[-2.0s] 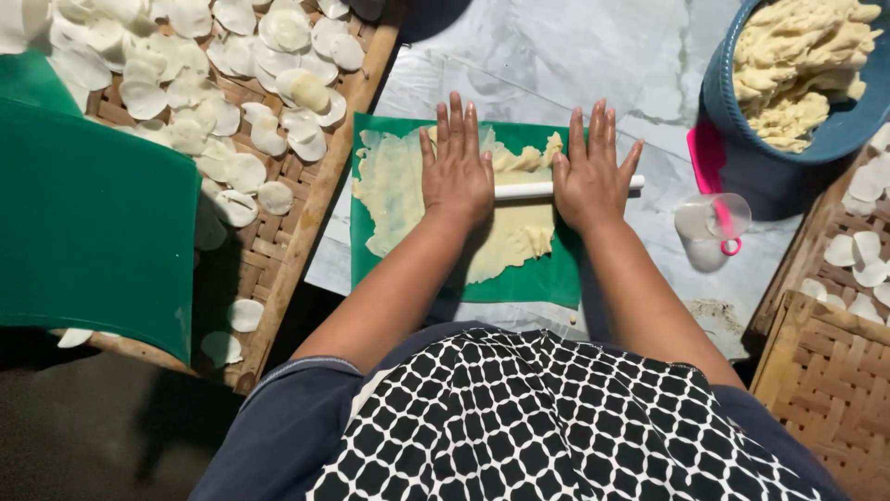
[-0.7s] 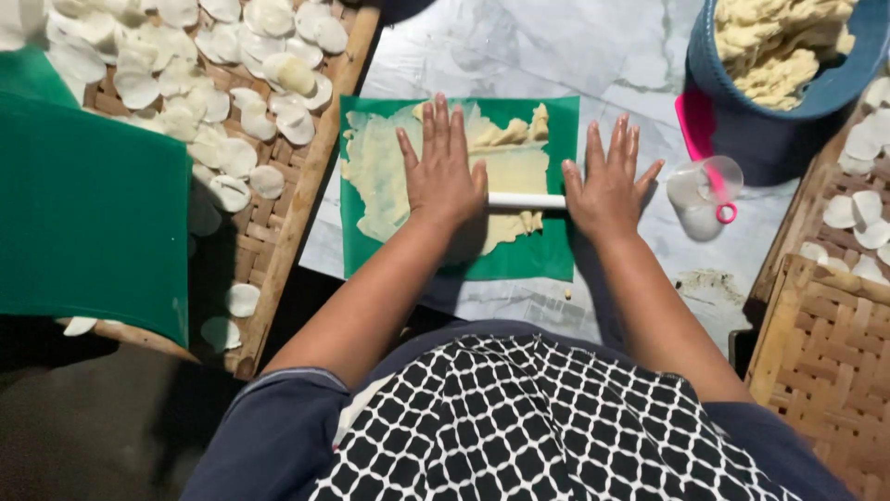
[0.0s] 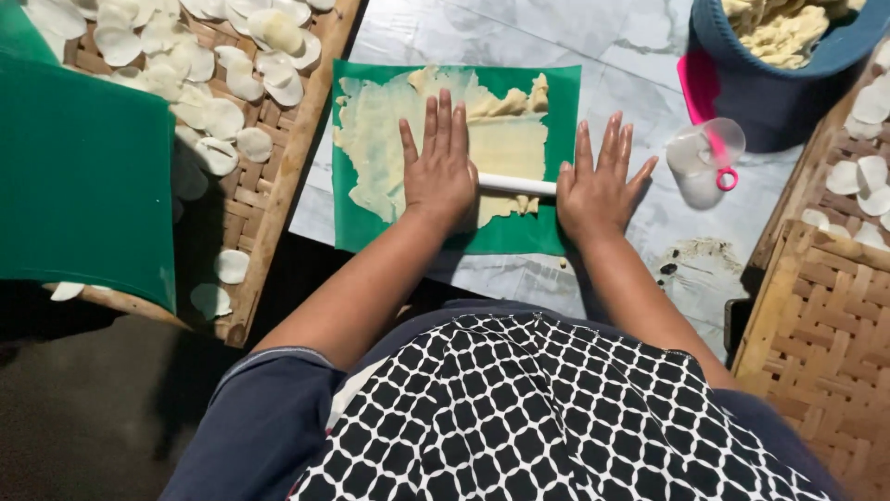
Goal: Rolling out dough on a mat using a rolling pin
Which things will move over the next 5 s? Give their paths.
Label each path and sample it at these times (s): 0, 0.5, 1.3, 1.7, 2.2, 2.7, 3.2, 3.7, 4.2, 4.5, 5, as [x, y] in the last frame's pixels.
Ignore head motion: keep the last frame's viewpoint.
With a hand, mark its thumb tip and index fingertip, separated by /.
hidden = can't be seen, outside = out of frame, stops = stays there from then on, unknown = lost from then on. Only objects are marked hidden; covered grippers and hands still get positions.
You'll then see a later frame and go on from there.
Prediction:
white rolling pin: [520, 185] [523, 205] [582, 145] [531, 123] [515, 83] [519, 68] [529, 43] [585, 4] outside [581, 67] [533, 93]
green plastic rolling mat: [455, 159] [455, 159] [492, 151] [516, 174] [506, 168] [499, 159] [499, 159] [488, 145] [490, 144] [493, 133] [488, 144]
flattened sheet of pale dough: [442, 147] [442, 147] [483, 146] [516, 183] [507, 180] [500, 167] [500, 167] [488, 152] stops
left hand: [466, 159]/[460, 102] [484, 153]/[477, 105] [496, 189]/[485, 185] [491, 180]/[483, 132] [503, 177]/[480, 123] [502, 179]/[480, 126] [501, 168]/[480, 113] [486, 148]/[486, 85] [503, 163]/[488, 106] [500, 153]/[491, 96] [526, 186]/[510, 125]
right hand: [566, 167]/[583, 122] [569, 157]/[591, 116] [597, 208]/[611, 197] [566, 171]/[570, 148] [493, 68]/[525, 27] [500, 50]/[544, 0] outside [605, 74]/[614, 44] [598, 57]/[615, 53] [559, 131]/[577, 130] [553, 127]/[561, 93]

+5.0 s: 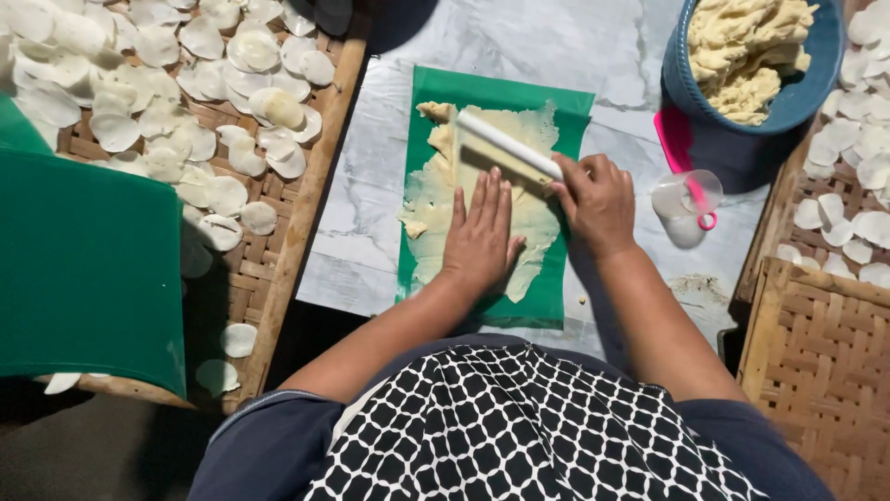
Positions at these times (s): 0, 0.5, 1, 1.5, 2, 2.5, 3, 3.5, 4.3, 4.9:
white rolling pin: [528, 156] [522, 141] [518, 169] [526, 153] [525, 172] [521, 190] [515, 213] [512, 229] [510, 251] [512, 247]
left hand: [527, 240]/[508, 185] [528, 243]/[512, 193] [495, 180]/[500, 159] [520, 87]/[507, 38] [495, 137]/[495, 80] [489, 120]/[473, 66] [477, 185]/[463, 135] [467, 185]/[464, 135] [465, 212]/[454, 168] [452, 304]/[433, 263]
right hand: [550, 187]/[555, 155] [553, 100]/[561, 47] [576, 158]/[587, 124] [585, 110]/[607, 65] [572, 163]/[597, 115] [586, 150]/[601, 110] [566, 204]/[583, 165] [566, 205]/[579, 166] [561, 231]/[574, 197] [554, 265]/[554, 247]

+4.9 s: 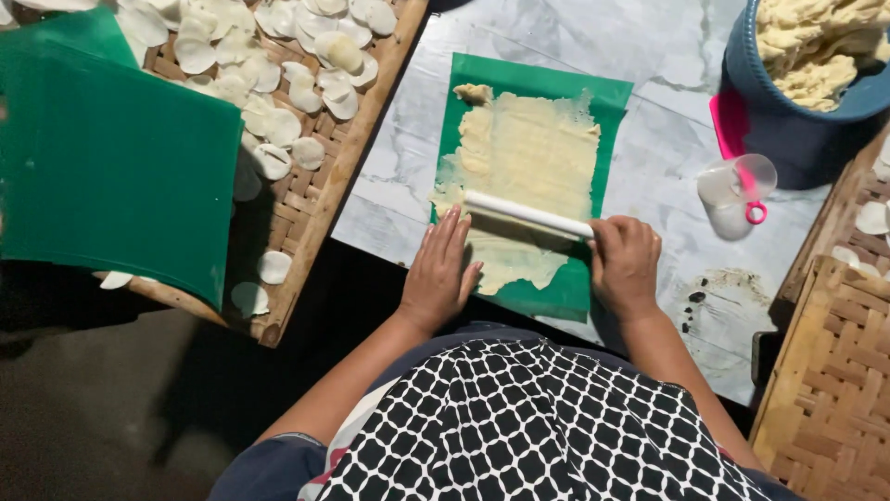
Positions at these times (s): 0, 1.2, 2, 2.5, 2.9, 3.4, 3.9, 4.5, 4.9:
white rolling pin: [548, 221] [473, 102] [544, 115] [535, 126] [528, 138] [529, 157] [517, 176] [523, 156] [532, 127]
left hand: [482, 264]/[469, 219] [461, 156]/[467, 126] [510, 43]/outside [492, 65]/[479, 10] [491, 89]/[489, 34] [505, 83]/[484, 34] [487, 145]/[486, 96] [500, 97]/[496, 50] [515, 37]/outside
right hand: [589, 244]/[591, 225] [511, 126]/[506, 109] [588, 99]/[611, 66] [601, 98]/[623, 75] [591, 125]/[623, 81] [582, 127]/[613, 100] [563, 169]/[588, 132] [578, 137]/[602, 87] [603, 83]/[616, 55]

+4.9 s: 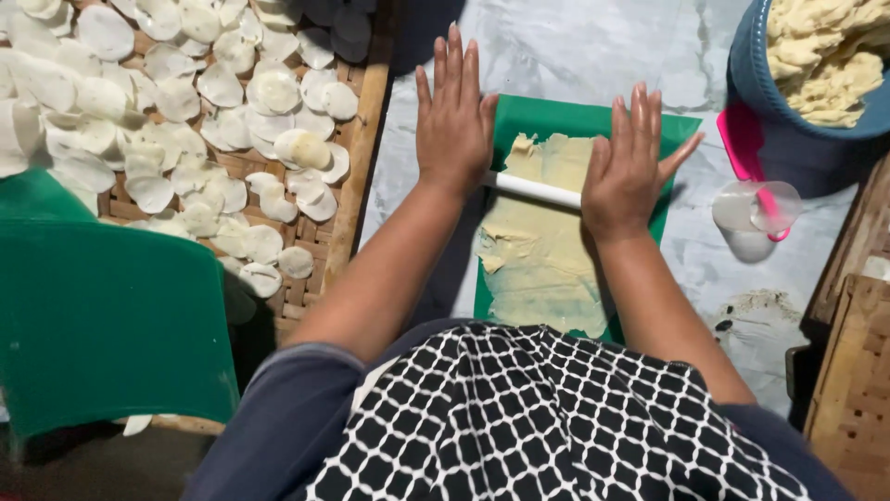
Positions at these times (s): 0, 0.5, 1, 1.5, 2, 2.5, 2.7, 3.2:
white rolling pin: [528, 188] [531, 176] [525, 142] [522, 168] [521, 120] [522, 141] [527, 121] [526, 121]
left hand: [493, 91]/[471, 42] [500, 120]/[489, 65] [509, 47]/outside [500, 132]/[488, 82] [513, 17]/outside [498, 119]/[489, 75] [497, 82]/[486, 27] [506, 80]/[490, 22]
right hand: [602, 134]/[613, 98] [581, 157]/[597, 103] [594, 85]/[621, 26] [555, 166]/[569, 123] [574, 56]/outside [558, 139]/[581, 91] [570, 95]/[583, 45] [558, 98]/[605, 40]

